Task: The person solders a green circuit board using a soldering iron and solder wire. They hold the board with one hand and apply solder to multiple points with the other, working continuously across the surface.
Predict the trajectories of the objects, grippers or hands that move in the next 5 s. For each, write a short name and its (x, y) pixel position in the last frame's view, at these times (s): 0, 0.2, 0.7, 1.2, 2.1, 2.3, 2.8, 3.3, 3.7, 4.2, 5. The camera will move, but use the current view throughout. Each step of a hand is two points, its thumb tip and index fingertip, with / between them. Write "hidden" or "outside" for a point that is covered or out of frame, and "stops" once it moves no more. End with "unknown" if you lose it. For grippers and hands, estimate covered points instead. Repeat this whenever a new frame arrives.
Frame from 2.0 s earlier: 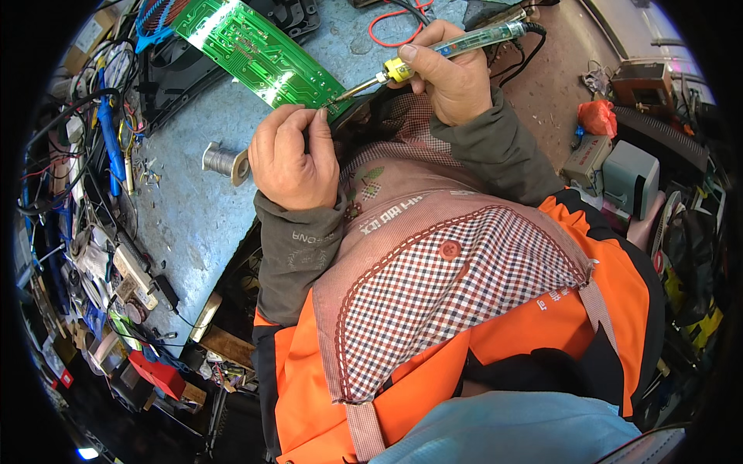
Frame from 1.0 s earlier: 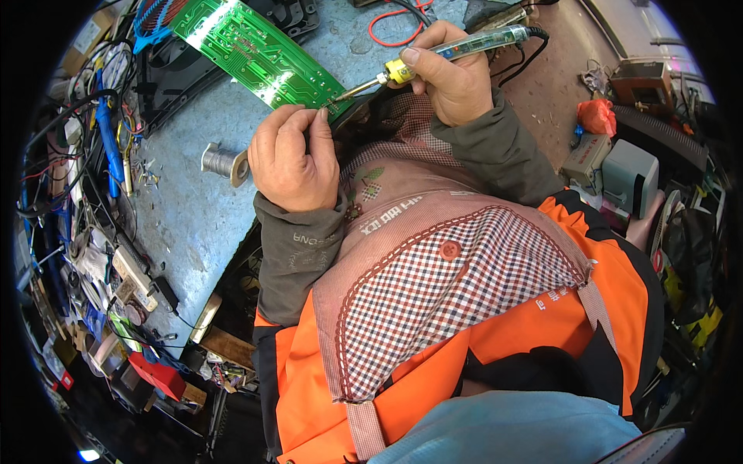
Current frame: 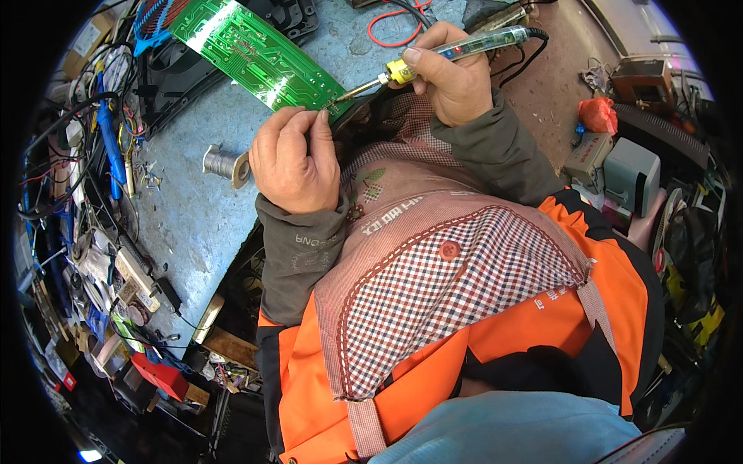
soldering iron with clear handle and yellow collar: (434, 57) (434, 58) (434, 58) (435, 57) (460, 47) (450, 60) (441, 61) stops
right hand: (404, 55)/(413, 57) (403, 56)/(410, 56) (403, 55)/(410, 56) (406, 54)/(413, 57) (429, 34)/(430, 33) (430, 50)/(428, 53) (417, 54)/(417, 59) stops

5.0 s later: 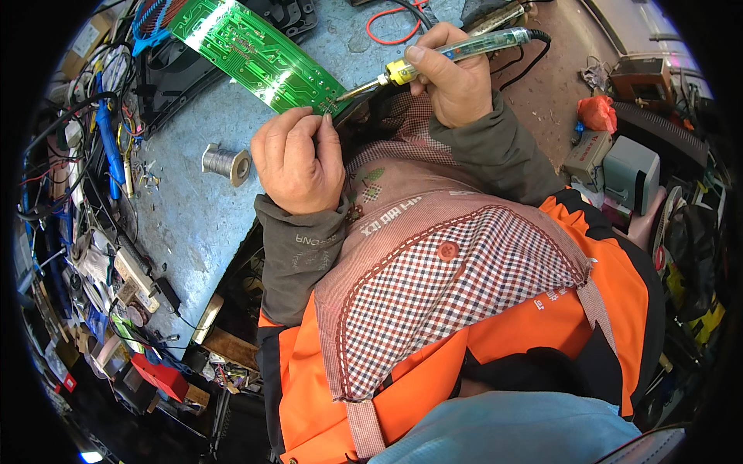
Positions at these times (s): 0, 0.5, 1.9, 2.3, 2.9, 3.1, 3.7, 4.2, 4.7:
soldering iron with clear handle and yellow collar: (438, 58) (437, 57) (436, 56) (437, 56) (437, 57) (436, 58) (438, 55) (463, 42) (480, 23)
thin solder wire: (325, 113) (326, 111) (327, 110) (326, 110) (327, 110) (327, 110) (326, 109) (265, 138) (319, 110)
left hand: (326, 121)/(321, 117) (326, 120)/(322, 115) (327, 119)/(322, 114) (326, 119)/(320, 117) (327, 118)/(322, 114) (328, 118)/(324, 113) (326, 117)/(320, 115) (274, 145)/(260, 147) (317, 114)/(311, 109)
right hand: (410, 51)/(412, 57) (409, 52)/(411, 57) (407, 50)/(411, 57) (414, 48)/(413, 55) (407, 52)/(410, 56) (408, 52)/(411, 58) (413, 47)/(415, 54) (451, 28)/(443, 31) (441, 14)/(448, 6)

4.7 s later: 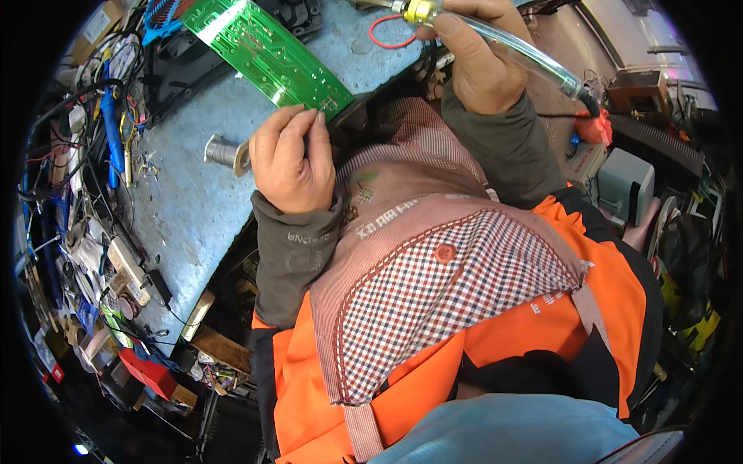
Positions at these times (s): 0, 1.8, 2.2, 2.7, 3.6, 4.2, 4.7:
soldering iron with clear handle and yellow collar: (476, 28) (437, 75) stops
thin solder wire: (319, 109) (323, 110) (321, 109) (323, 110) (323, 108) (290, 118) (318, 112)
left hand: (317, 113)/(311, 108) (321, 118)/(317, 112) (320, 118)/(316, 113) (321, 119)/(316, 112) (322, 117)/(318, 112) (295, 125)/(291, 125) (317, 118)/(310, 114)
right hand: (439, 19)/(447, 12) (418, 68)/(414, 64) (422, 67)/(417, 64) (420, 65)/(416, 67) (424, 68)/(418, 65) (425, 63)/(420, 66) (417, 65)/(416, 67)

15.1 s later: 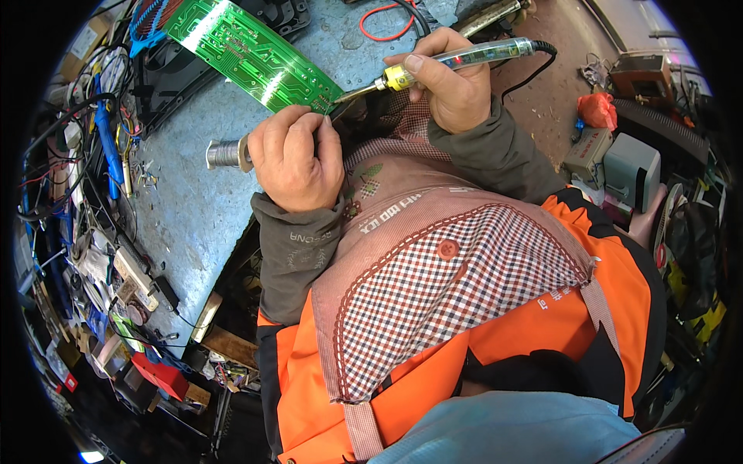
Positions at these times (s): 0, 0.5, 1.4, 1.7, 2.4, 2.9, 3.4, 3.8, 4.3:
soldering iron with clear handle and yellow collar: (435, 63) (438, 61) (440, 64) (438, 63) (437, 65) (437, 62) (443, 58) (537, 6) outside
thin solder wire: (326, 114) (327, 114) (328, 115) (328, 114) (329, 111) (327, 113) (326, 114) (310, 125) (306, 126)
left hand: (322, 123)/(320, 116) (322, 125)/(320, 118) (323, 125)/(321, 118) (323, 125)/(321, 118) (323, 122)/(324, 114) (324, 120)/(321, 117) (322, 124)/(320, 119) (309, 134)/(302, 130) (307, 134)/(300, 129)
right hand: (407, 60)/(408, 64) (413, 56)/(411, 59) (414, 59)/(415, 61) (413, 60)/(414, 61) (410, 61)/(410, 62) (414, 56)/(413, 59) (418, 51)/(418, 56) outside outside

